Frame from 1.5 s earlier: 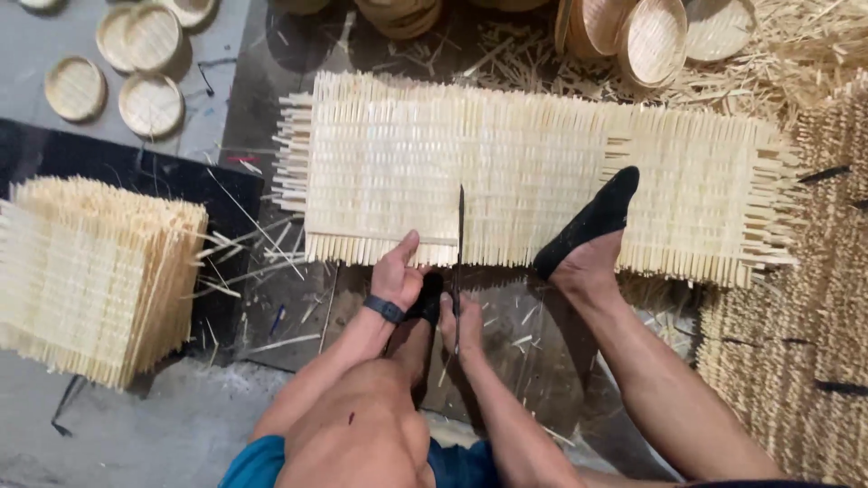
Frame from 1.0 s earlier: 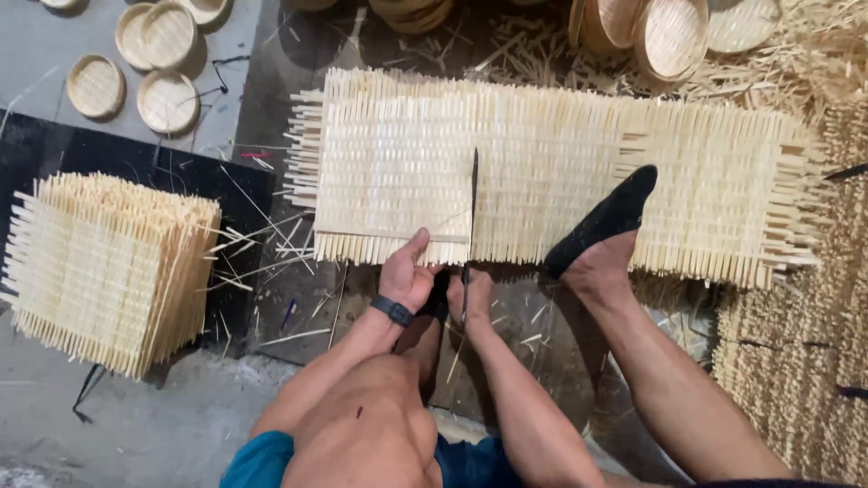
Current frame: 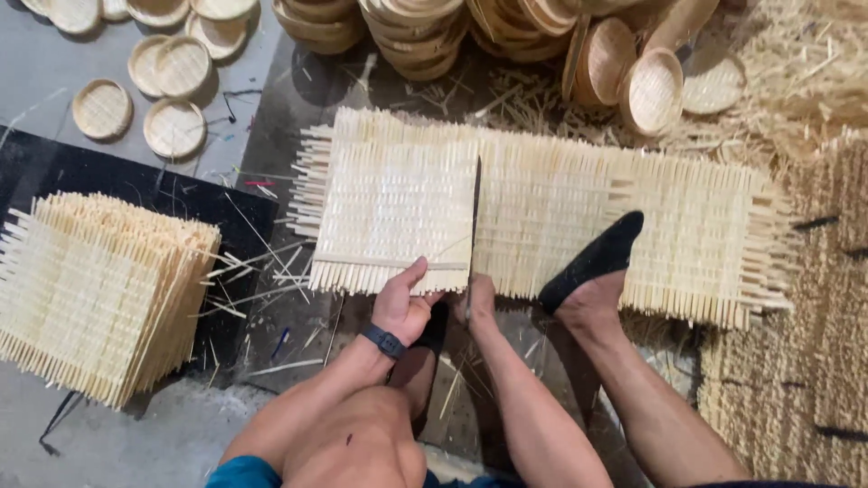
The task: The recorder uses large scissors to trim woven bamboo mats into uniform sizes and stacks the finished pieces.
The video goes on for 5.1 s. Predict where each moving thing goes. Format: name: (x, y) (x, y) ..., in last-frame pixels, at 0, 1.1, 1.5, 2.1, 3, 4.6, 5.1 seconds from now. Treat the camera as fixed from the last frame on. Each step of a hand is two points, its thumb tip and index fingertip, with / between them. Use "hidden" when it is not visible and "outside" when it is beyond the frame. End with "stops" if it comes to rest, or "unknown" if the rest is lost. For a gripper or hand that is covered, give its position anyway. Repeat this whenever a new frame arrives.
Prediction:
large black scissors: (472, 251) (506, 364) (506, 355) stops
thin bamboo measuring stick: (389, 264) (334, 249) (462, 277) (556, 243) hidden hidden (195, 350)
square woven bamboo piece: (399, 210) (368, 172) (570, 297) (604, 396) (564, 215) (92, 283) (88, 293)
square woven bamboo piece: (549, 217) (549, 217) hidden hidden (564, 223) (115, 278) hidden
left hand: (419, 262)/(429, 260) (378, 272)/(387, 263) (473, 339)/(482, 301) (469, 280)/(499, 253) (501, 224)/(483, 216) (168, 275)/(172, 279) (227, 316)/(246, 312)
right hand: (463, 277)/(457, 271) (514, 405)/(538, 385) (585, 389)/(623, 375) (660, 373)/(653, 342) (599, 235)/(605, 230) unknown

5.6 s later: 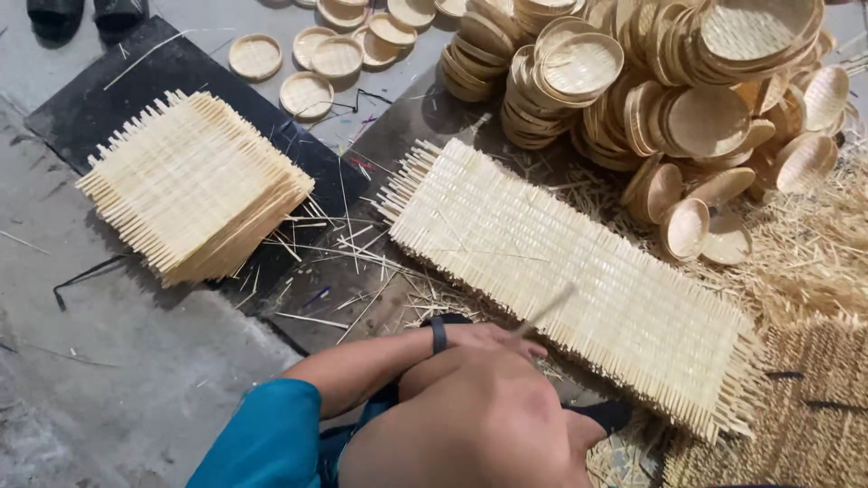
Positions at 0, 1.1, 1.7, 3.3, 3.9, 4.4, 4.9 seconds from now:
thin bamboo measuring stick: (542, 313) (516, 376) (517, 364) (604, 415) (583, 392) (586, 391) (629, 409)
left hand: (514, 345)/(536, 345) (476, 280)/(490, 250) (407, 233)/(393, 221) (415, 241)/(404, 237) (414, 246)/(398, 243) (411, 252)/(402, 246) (420, 237)/(422, 220)
right hand: (559, 476)/(521, 474) (499, 398)/(500, 400) (499, 402)/(501, 404) (628, 391)/(611, 378) (602, 373)/(600, 366) (617, 368)/(610, 370) (608, 383)/(594, 388)

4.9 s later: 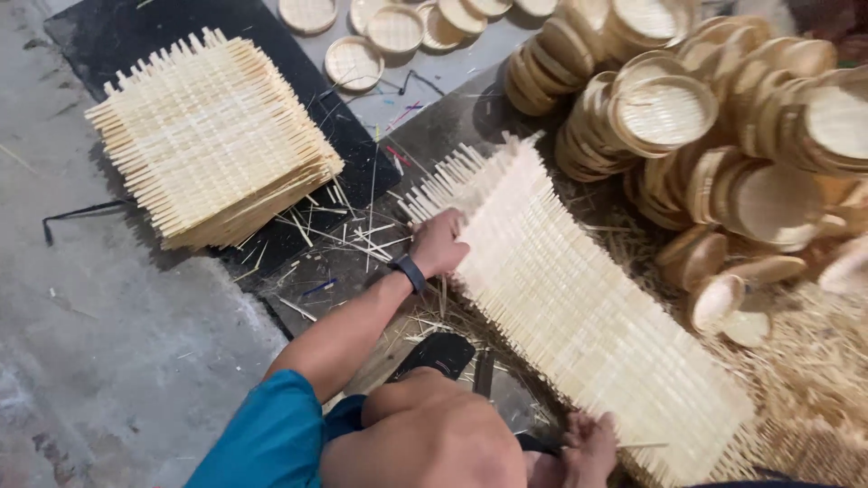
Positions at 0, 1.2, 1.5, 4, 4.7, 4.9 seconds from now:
thin bamboo measuring stick: (627, 446) hidden hidden hidden (426, 254) (426, 242)
long woven bamboo mat: (590, 319) (533, 299) (507, 287) (550, 300) (515, 291) (515, 271)
left hand: (460, 244)/(465, 226) (411, 255)/(412, 245) (409, 255)/(406, 244) (472, 230)/(449, 199) (435, 256)/(433, 261) (436, 256)/(434, 258)

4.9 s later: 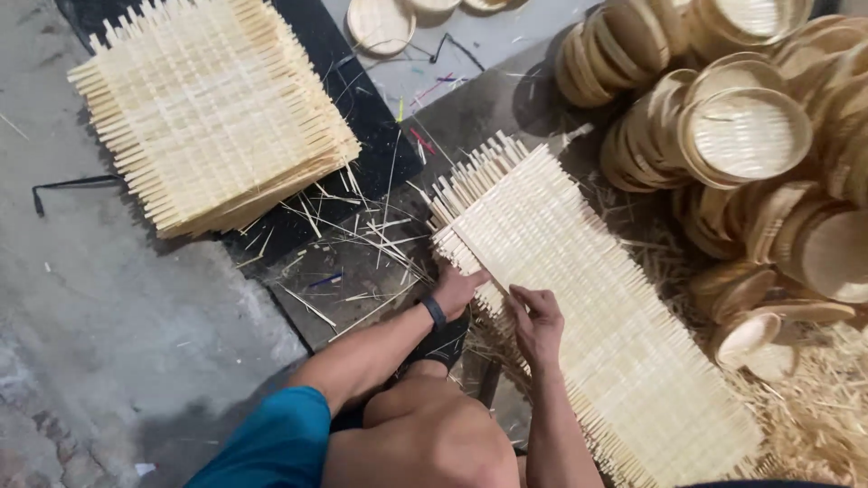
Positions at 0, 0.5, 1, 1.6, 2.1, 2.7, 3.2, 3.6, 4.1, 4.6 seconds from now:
large black scissors: (488, 384) (488, 384) (507, 407) (509, 403) (516, 405) (512, 409) (537, 357) (531, 347) (541, 347) (540, 344)
thin bamboo measuring stick: (486, 268) (469, 255) (506, 252) (639, 252) (691, 280) (569, 244) (524, 253) (520, 257) (525, 251) (509, 259)
long woven bamboo mat: (590, 319) (590, 331) (617, 308) (699, 333) (724, 350) (655, 317) (631, 319) (641, 333) (632, 327) (622, 333)
left hand: (487, 273)/(481, 270) (496, 270)/(471, 263) (510, 250)/(499, 246) (658, 252)/(633, 246) (712, 291)/(691, 270) (578, 246)/(553, 238) (532, 245)/(524, 238) (523, 251)/(519, 242) (548, 282)/(538, 276) (539, 282)/(524, 277)
right hand: (512, 300)/(516, 289) (507, 304)/(515, 289) (494, 440)/(517, 434) (490, 432)/(498, 429) (502, 412)/(503, 418) (504, 409)/(477, 401) (523, 355)/(497, 351) (508, 359)/(495, 367) (519, 358)/(502, 368) (520, 353)/(503, 363)

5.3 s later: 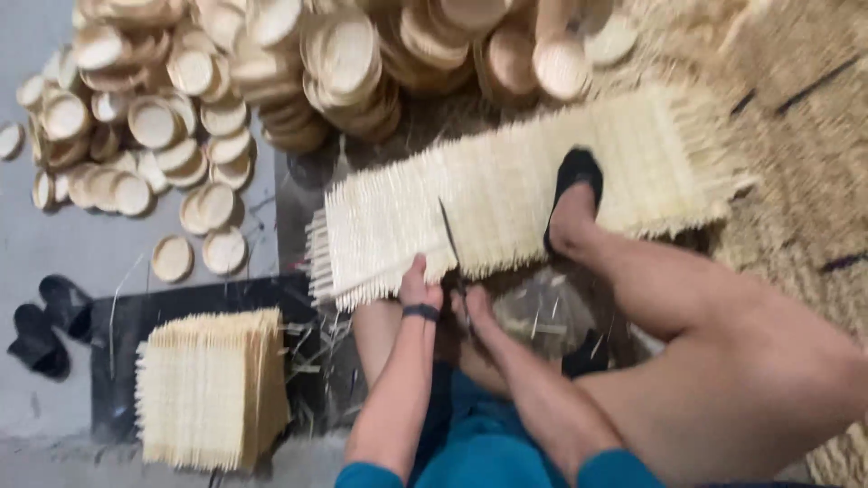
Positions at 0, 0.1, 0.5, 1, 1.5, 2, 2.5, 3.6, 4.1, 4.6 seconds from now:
large black scissors: (454, 260) (453, 255) (461, 256) (470, 256) (464, 219) (474, 207) (463, 204) (457, 227) (528, 230) (599, 232)
thin bamboo measuring stick: (391, 272) (391, 274) (393, 268) (394, 258) (394, 259) (398, 244) (390, 258) (401, 215) (484, 217) (564, 218)
long woven bamboo mat: (515, 192) (516, 201) (499, 214) (465, 207) (468, 191) (495, 183) (519, 180) (424, 241) stops
square woven bamboo piece: hidden hidden hidden hidden hidden hidden (389, 216) (325, 239) (221, 334) (213, 326)
left hand: (419, 255)/(423, 253) (420, 259)/(423, 258) (423, 258)/(422, 260) (425, 244)/(424, 247) (428, 241)/(425, 244) (432, 236)/(434, 236) (425, 242)/(428, 236) (352, 291)/(346, 294) (220, 374)/(220, 375) (227, 339)/(171, 345)
right hand: (452, 293)/(460, 305) (451, 285)/(459, 301) (460, 287)/(465, 292) (470, 269)/(472, 292) (467, 243)/(459, 247) (482, 240)/(471, 246) (464, 227)/(464, 234) (453, 267)/(455, 256) unknown

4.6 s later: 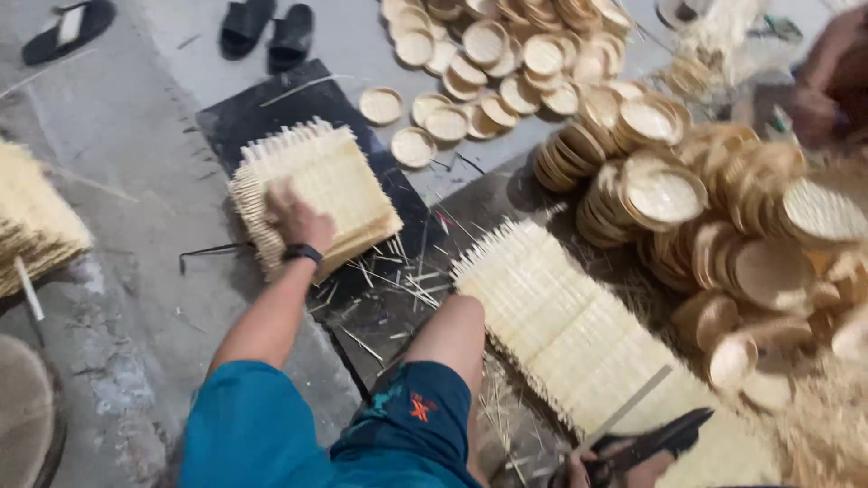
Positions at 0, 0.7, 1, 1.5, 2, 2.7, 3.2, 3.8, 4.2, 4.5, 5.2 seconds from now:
large black scissors: (640, 447) (619, 472) (609, 453) (613, 454) outside (579, 395) (527, 319) (569, 451) (511, 426) (509, 415) (504, 401)
thin bamboo measuring stick: (624, 409) (606, 412) (598, 397) (582, 408) (657, 466) (524, 351) (487, 316) (505, 317) (502, 310) (503, 317) (512, 324)
long woven bamboo mat: (658, 400) (654, 391) (655, 385) (732, 426) (763, 470) (571, 347) (556, 301) (603, 327) (614, 360) (629, 376) (629, 375)
square woven bamboo piece: (315, 192) (280, 195) stops
left hand: (320, 215)/(289, 179) (528, 325)/(501, 295) (538, 319)/(521, 304) (563, 330)/(566, 325) (531, 308)/(532, 308) (465, 315)/(455, 313) (467, 305)/(470, 295) (484, 294)/(482, 288) (478, 286)/(471, 289) (478, 294)/(475, 295) (490, 313)/(488, 310)
right hand: (575, 448)/(578, 453) (569, 452)/(572, 443) (558, 436)/(562, 428) (554, 440)/(562, 435) outside/(587, 487) (544, 418)/(548, 413) (528, 340)/(519, 343) (535, 460)/(534, 472) (490, 442)/(478, 453) (492, 426)/(479, 439) (480, 414)/(474, 425)

